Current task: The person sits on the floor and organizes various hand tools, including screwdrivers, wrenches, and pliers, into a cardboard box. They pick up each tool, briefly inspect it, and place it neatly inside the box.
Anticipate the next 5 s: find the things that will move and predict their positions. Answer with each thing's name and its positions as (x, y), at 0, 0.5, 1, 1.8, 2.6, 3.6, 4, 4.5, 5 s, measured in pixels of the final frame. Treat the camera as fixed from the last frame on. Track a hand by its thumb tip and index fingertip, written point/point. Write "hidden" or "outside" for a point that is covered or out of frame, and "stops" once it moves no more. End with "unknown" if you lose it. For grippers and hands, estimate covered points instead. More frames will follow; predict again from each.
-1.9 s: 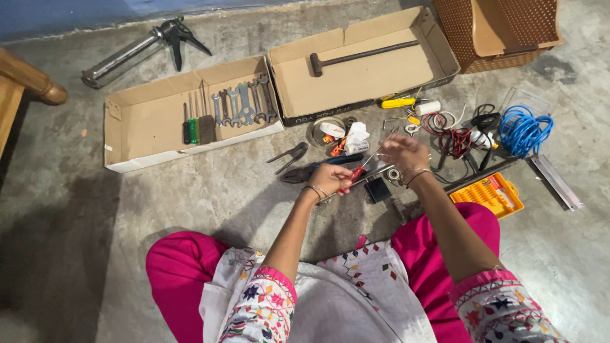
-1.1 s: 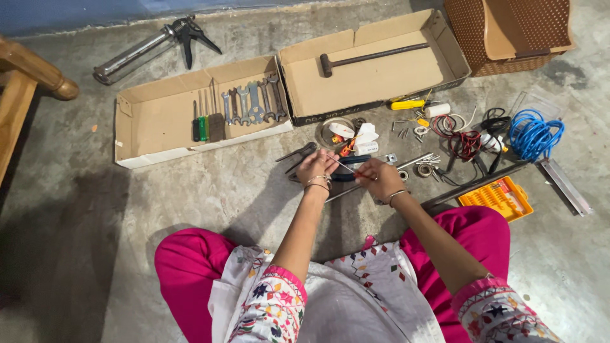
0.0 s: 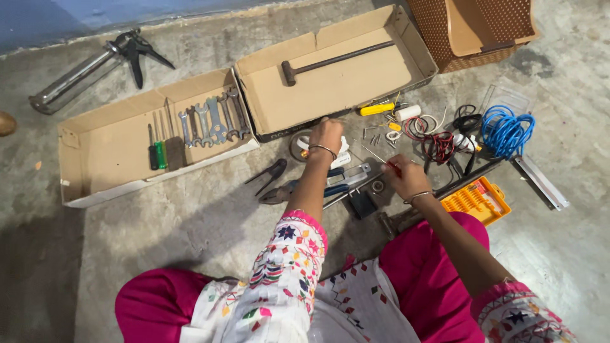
red-handled screwdriver: (386, 163) (385, 159) (389, 148) (374, 161) (336, 138) (305, 155) (314, 145) (320, 151) (319, 159)
small metal ball bearing: hidden hidden (331, 126) (323, 131) (290, 132) (257, 134) (268, 139) (274, 145) (279, 139)
left hand: (333, 133)/(337, 131) (337, 133)/(340, 125) (320, 129)/(331, 114) (311, 128)/(327, 119) (282, 134)/(289, 121) (253, 140)/(256, 122) (262, 145)/(264, 127) (266, 141)/(271, 134) (266, 137)/(273, 123)
right hand: (385, 167)/(392, 163) (383, 163)/(388, 156) (389, 156)/(394, 144) (379, 164)/(377, 157) (341, 143)/(341, 135) (310, 160)/(310, 152) (317, 150)/(321, 141) (323, 161)/(328, 147) (323, 165)/(318, 155)

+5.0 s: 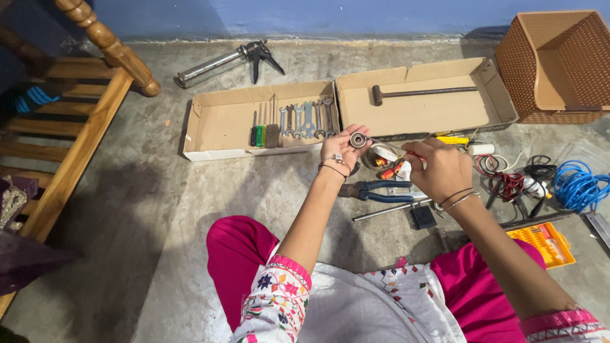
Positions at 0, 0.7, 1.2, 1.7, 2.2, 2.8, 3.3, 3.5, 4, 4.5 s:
red-handled screwdriver: (405, 152) (394, 157) (406, 158) (397, 160) (384, 169) (376, 168) (377, 175) stops
small metal ball bearing: (357, 140) (354, 139) (357, 153) (360, 168) (363, 184) stops
left hand: (348, 135)/(356, 126) (350, 139)/(356, 126) (356, 165)/(359, 161) (368, 181)/(367, 176) (360, 159)/(358, 149) (342, 151)/(344, 149) (337, 148)/(339, 146) (339, 150)/(339, 152) (336, 152)/(338, 154) (332, 153)/(333, 154)
right hand: (408, 157)/(405, 149) (399, 162)/(392, 154) (408, 162)/(406, 157) (402, 169)/(401, 168) (389, 178)/(390, 170) (380, 176)/(383, 170) (382, 170)/(381, 187) (380, 172)/(385, 174) (382, 170)/(383, 187) (373, 179)/(381, 176)

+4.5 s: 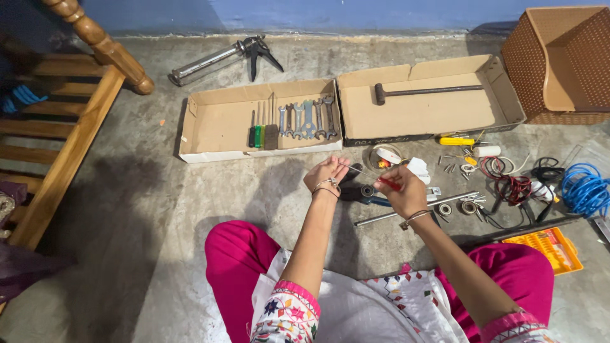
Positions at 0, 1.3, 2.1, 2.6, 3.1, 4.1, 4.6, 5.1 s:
red-handled screwdriver: (378, 178) (354, 158) (359, 151) (369, 145) (378, 141) (307, 150) (294, 144) (279, 136)
left hand: (335, 157)/(336, 158) (332, 156)/(328, 145) (336, 149)/(334, 139) (344, 144)/(344, 135) (335, 143)/(333, 130) (301, 143)/(307, 131) (288, 142)/(290, 130) (279, 141)/(280, 133)
right hand: (378, 184)/(385, 181) (384, 162)/(378, 155) (386, 160)/(386, 140) (381, 147)/(379, 139) (388, 143)/(396, 132) (321, 155)/(313, 153) (301, 152)/(293, 151) (286, 141)/(278, 142)

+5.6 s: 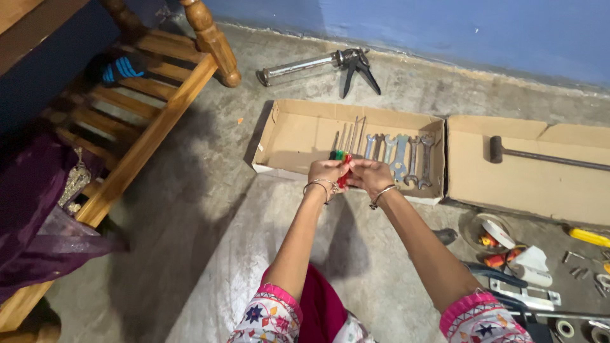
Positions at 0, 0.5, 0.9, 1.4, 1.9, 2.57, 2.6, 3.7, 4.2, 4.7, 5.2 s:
red-handled screwdriver: (347, 158) (339, 146) (341, 150) (330, 149) (333, 147) (340, 148) (340, 147) (341, 147) (340, 149) (341, 146) (331, 133)
translucent yellow-green screwdriver: (347, 154) (347, 154) (347, 154) (347, 154) (347, 154) (347, 154) (347, 154) (349, 151) (350, 155) (349, 151) (338, 132)
left hand: (348, 165)/(345, 165) (343, 160)/(340, 155) (334, 158)/(336, 156) (328, 157)/(327, 153) (335, 151)/(330, 152) (332, 152)/(329, 153) (333, 152)/(328, 154) (338, 154)/(338, 151) (335, 166)/(337, 159) (344, 154)/(337, 152) (341, 152)/(342, 142)
right hand: (353, 165)/(349, 164) (344, 150)/(343, 147) (355, 154)/(354, 151) (374, 150)/(370, 148) (368, 151)/(366, 149) (370, 150)/(367, 149) (370, 150)/(366, 148) (346, 157)/(351, 150) (350, 172)/(350, 153) (341, 175)/(343, 148) (345, 155)/(347, 133)

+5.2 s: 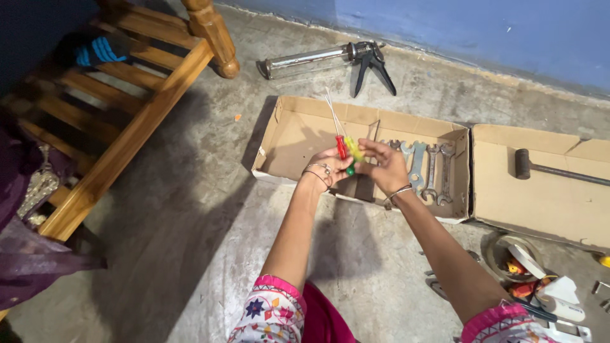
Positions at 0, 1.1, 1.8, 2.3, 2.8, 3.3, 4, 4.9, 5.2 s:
red-handled screwdriver: (339, 139) (334, 149) (360, 151) (364, 144) (350, 151) (345, 154) stops
green-handled screwdriver: (349, 164) (370, 150) (372, 154) (375, 145) (358, 152) (350, 160) stops
translucent yellow-green screwdriver: (349, 141) (380, 151) (381, 154) (385, 147) (366, 154) (357, 161) stops
left hand: (349, 161)/(351, 149) (372, 169)/(374, 152) (374, 169)/(376, 169) (364, 156)/(369, 153) (357, 164)/(356, 158) (341, 161)/(333, 163) (340, 166)/(337, 162) (341, 170)/(344, 160) (345, 173)/(349, 163)
right hand: (356, 168)/(360, 142) (376, 182)/(381, 171) (377, 188)/(377, 176) (377, 177)/(380, 166) (359, 179)/(364, 174) (350, 181)/(362, 176) (352, 188)/(359, 158) (352, 184)/(360, 164) (357, 181)/(362, 167)

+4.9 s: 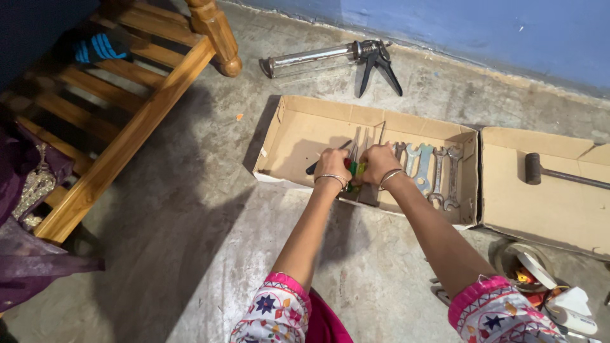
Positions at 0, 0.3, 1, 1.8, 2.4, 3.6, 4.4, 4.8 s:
red-handled screwdriver: (349, 159) (349, 158) (348, 157) (353, 147) (354, 139) (400, 149) (424, 166) (445, 187)
green-handled screwdriver: (354, 165) (354, 165) (352, 163) (358, 152) (349, 165) (400, 155) (424, 174) (432, 206)
translucent yellow-green screwdriver: (361, 166) (361, 166) (359, 165) (362, 160) (359, 160) (394, 169) (423, 181) (439, 208)
left hand: (344, 170)/(347, 160) (347, 174)/(352, 164) (343, 168)/(349, 155) (348, 153)/(347, 152) (356, 137)/(354, 138) (402, 152)/(414, 152) (421, 166)/(435, 156) (441, 188)/(449, 182)
right hand: (355, 186)/(363, 165) (360, 183)/(365, 168) (361, 176)/(357, 163) (364, 158)/(364, 152) (356, 137)/(360, 140) (435, 120)/(442, 109) (474, 145)/(481, 121) (506, 155)/(487, 142)

